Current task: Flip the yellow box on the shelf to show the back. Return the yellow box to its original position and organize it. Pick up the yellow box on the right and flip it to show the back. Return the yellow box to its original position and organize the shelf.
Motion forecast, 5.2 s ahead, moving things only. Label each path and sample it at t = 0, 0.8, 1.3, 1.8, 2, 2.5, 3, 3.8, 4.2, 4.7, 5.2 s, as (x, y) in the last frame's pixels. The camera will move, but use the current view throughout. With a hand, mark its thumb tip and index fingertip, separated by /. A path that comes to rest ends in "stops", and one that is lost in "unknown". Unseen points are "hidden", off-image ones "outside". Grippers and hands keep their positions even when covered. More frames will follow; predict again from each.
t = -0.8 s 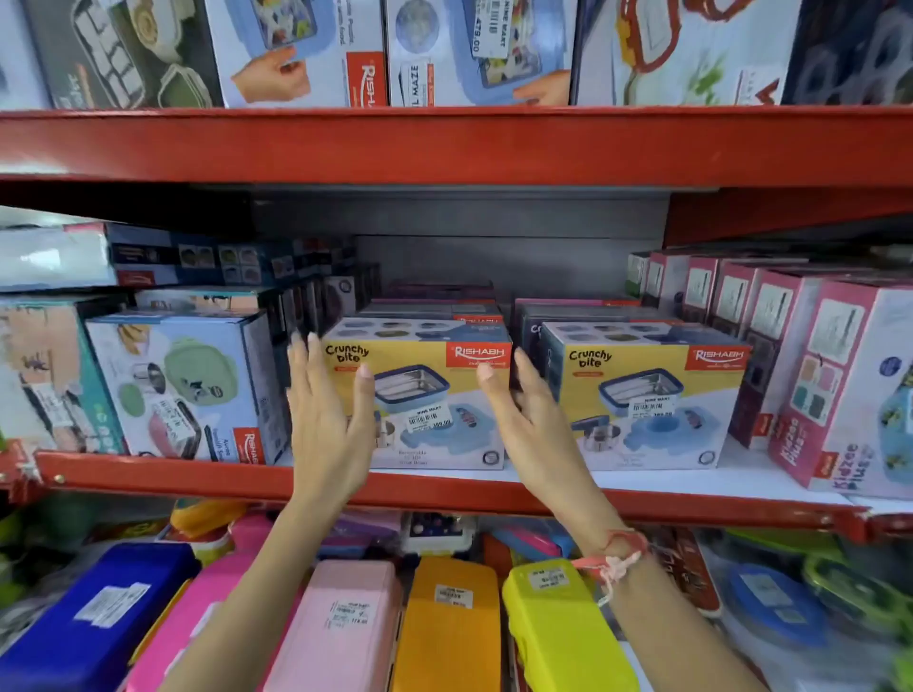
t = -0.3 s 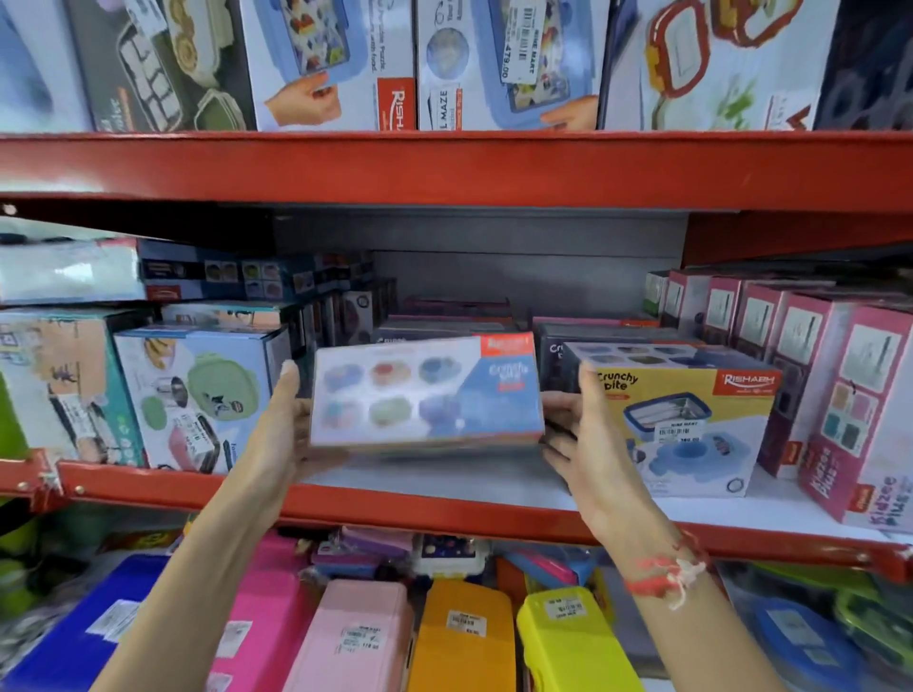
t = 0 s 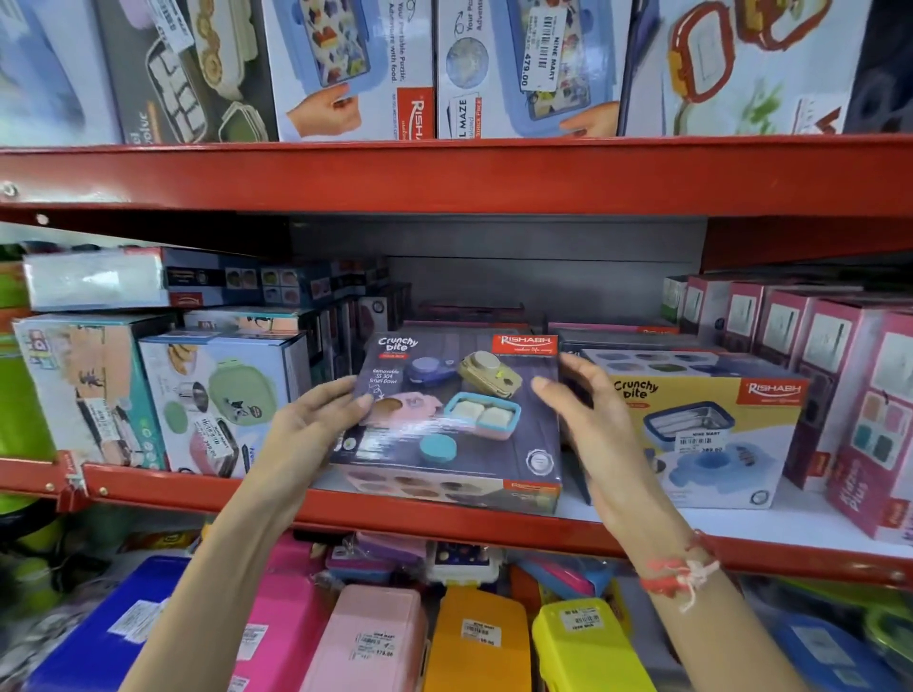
yellow and dark gray Crunchy Bite box: (695, 431) (695, 431) (695, 431) (695, 431) (695, 431) (695, 431) (702, 395) (686, 435) stops
left hand: (368, 406)/(369, 387) (351, 413)/(372, 423) (342, 416)/(370, 425) (401, 414)/(387, 383) (550, 426)/(564, 413) (591, 394)/(594, 394) (632, 433)/(590, 366) (606, 478)/(579, 400) (366, 428)/(352, 399) unknown
right hand: (533, 379)/(547, 357) (502, 444)/(541, 379) (494, 454)/(537, 391) (595, 433)/(616, 387) (765, 407)/(782, 383) (886, 404)/(806, 395) (841, 390)/(825, 356) (761, 474)/(796, 437) (561, 445)/(551, 411) unknown

